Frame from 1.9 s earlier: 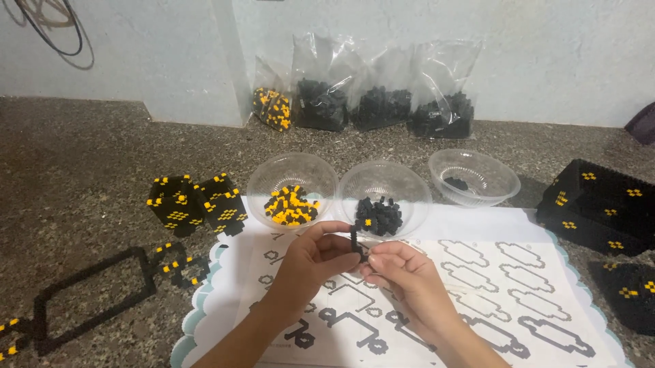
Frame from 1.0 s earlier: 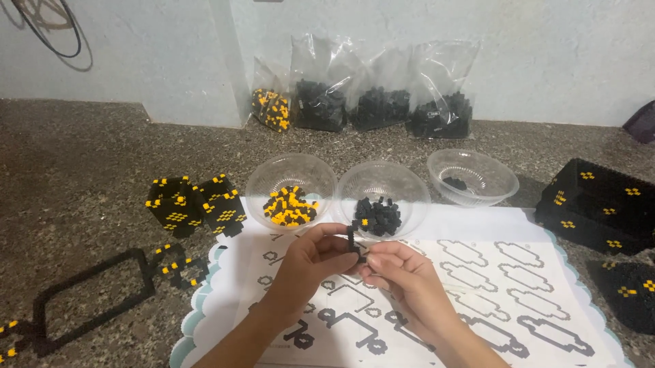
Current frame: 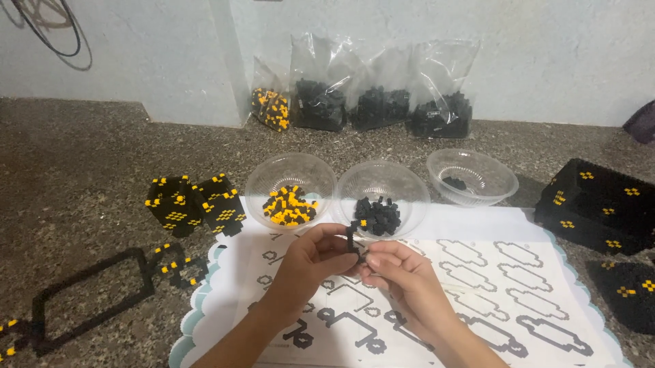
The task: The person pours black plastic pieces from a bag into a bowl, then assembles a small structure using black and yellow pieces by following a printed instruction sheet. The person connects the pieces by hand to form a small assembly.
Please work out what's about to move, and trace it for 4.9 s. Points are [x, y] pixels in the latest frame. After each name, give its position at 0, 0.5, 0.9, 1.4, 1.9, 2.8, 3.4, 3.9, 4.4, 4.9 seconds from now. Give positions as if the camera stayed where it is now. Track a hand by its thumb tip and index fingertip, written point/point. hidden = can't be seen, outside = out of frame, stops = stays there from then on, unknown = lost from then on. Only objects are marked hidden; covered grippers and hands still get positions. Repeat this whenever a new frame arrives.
left hand: [353, 259]/[350, 237] [358, 265]/[352, 240] [360, 264]/[353, 245] [359, 264]/[352, 244] [360, 264]/[352, 245] [365, 265]/[361, 244] [363, 265]/[362, 252] stops

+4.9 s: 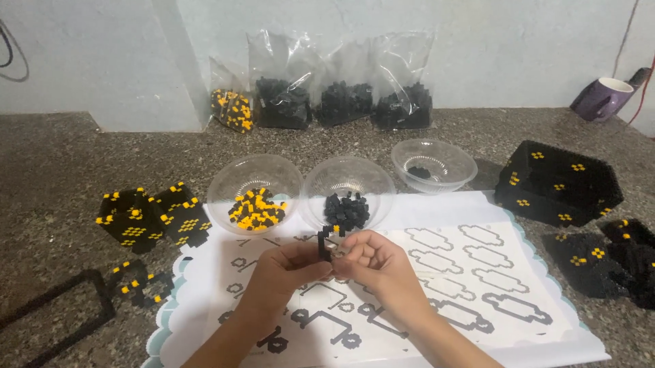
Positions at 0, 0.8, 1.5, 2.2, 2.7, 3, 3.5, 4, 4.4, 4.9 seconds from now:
small black and yellow brick assembly: [323, 244] [342, 256] [340, 290] [336, 288] [333, 286] [343, 271] [352, 266] [352, 265] [359, 266] [371, 247]
small white plastic mallet: hidden [359, 275] [384, 274] [347, 251] [319, 217] [327, 233] [326, 244] [327, 248] [330, 232] [331, 234]
left hand: [329, 268]/[333, 251] [332, 273]/[334, 249] [336, 278]/[341, 261] [354, 294]/[339, 291] [323, 255]/[322, 264] [304, 263]/[308, 263] [295, 247]/[304, 252] [301, 249]/[307, 251] [296, 241]/[309, 247] [296, 241]/[310, 247]
right hand: [335, 264]/[338, 251] [357, 284]/[357, 280] [390, 284]/[387, 285] [341, 281]/[344, 273] [332, 317]/[329, 278] [354, 292]/[338, 270] [370, 278]/[353, 262] [356, 282]/[348, 251] [364, 274]/[352, 256] [375, 258]/[373, 233]

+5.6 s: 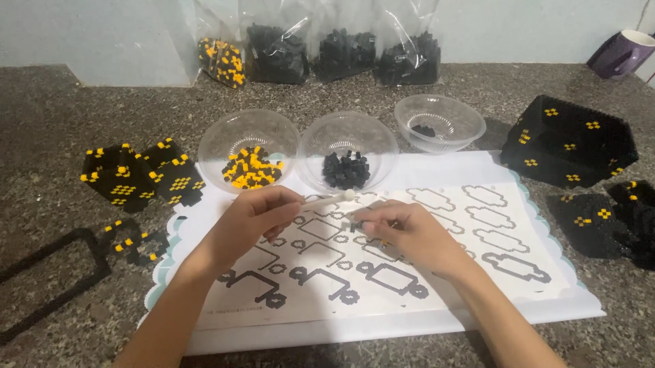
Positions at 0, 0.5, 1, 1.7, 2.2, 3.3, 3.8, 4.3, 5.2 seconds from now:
small black and yellow brick assembly: [363, 226] [346, 243] [336, 246] [332, 245] [332, 244] [331, 245] [332, 244] [331, 247] [340, 214]
small white plastic mallet: [332, 200] [289, 169] [315, 194] [338, 217] [334, 211] [335, 209] [330, 217] [327, 226] hidden
left hand: [296, 207]/[307, 211] [256, 182]/[271, 185] [278, 199]/[291, 205] [307, 218]/[315, 228] [303, 221]/[300, 234] [301, 225]/[294, 235] [302, 226]/[297, 235] [300, 232]/[296, 240] [315, 210]/[321, 201]
right hand: [361, 232]/[351, 222] [360, 232]/[354, 230] [354, 245]/[352, 222] [360, 254]/[359, 260] [363, 247]/[359, 257] [366, 248]/[365, 262] [366, 249]/[365, 262] [366, 250]/[365, 262] [361, 228]/[358, 204]

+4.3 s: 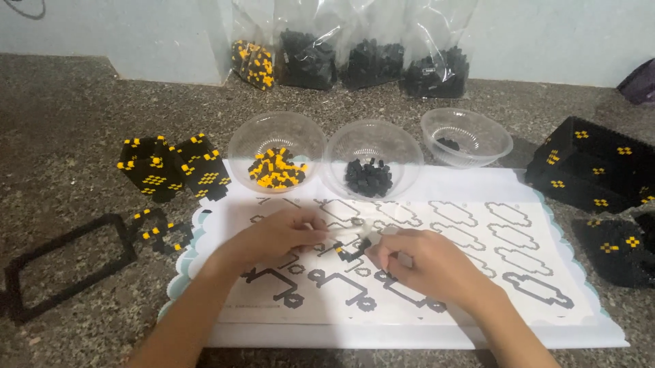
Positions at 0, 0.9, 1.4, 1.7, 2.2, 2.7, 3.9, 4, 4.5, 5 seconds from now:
small black and yellow brick assembly: [354, 251] [366, 220] [367, 218] [368, 220] [368, 220] [369, 219] [382, 258] stops
small white plastic mallet: [352, 231] hidden hidden hidden hidden hidden [369, 229] [371, 229] [377, 238] [378, 243]
left hand: [324, 234]/[321, 242] [344, 213]/[349, 206] [351, 220]/[354, 216] [358, 225]/[356, 224] [359, 228]/[355, 226] [359, 230]/[354, 228] [352, 234]/[357, 230] [352, 236]/[355, 236] [355, 245]/[357, 244] [357, 247]/[356, 252]
right hand: [390, 258]/[388, 270] [387, 235]/[385, 212] [380, 232]/[376, 220] [382, 227]/[376, 226] [387, 228]/[382, 224] [384, 228]/[379, 224] [378, 283]/[380, 222] [379, 282]/[382, 219] [380, 279]/[382, 213] [375, 281]/[374, 214]

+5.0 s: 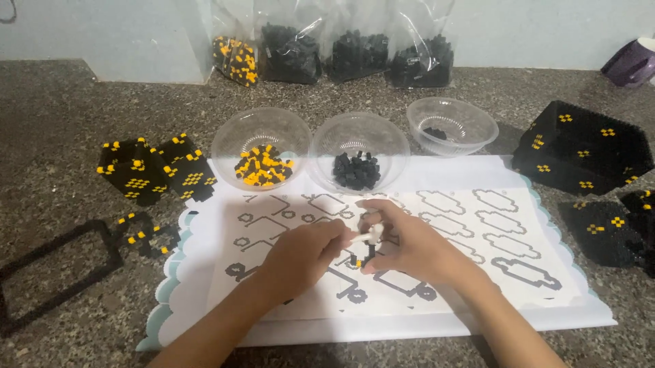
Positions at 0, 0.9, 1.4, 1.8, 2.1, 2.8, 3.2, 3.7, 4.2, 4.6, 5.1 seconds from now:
small white plastic mallet: [364, 236] [373, 245] [367, 257] [354, 256] [351, 259] [357, 233] [359, 233] [368, 244] [363, 237] [360, 235] [364, 243]
left hand: [343, 241]/[342, 247] [355, 244]/[353, 256] [347, 254]/[349, 262] [334, 251]/[337, 257] [336, 253]/[340, 261] [336, 233]/[343, 240] [338, 230]/[344, 237] [346, 242]/[346, 253] [343, 238]/[346, 248] [341, 239]/[345, 247] [343, 247]/[338, 256]
right hand: [362, 275]/[359, 207] [375, 275]/[364, 212] [378, 282]/[365, 217] [375, 278]/[365, 216] [375, 274]/[364, 217] [375, 273]/[365, 217] [372, 275]/[366, 217] [371, 279]/[363, 217] [376, 276]/[366, 217] stops

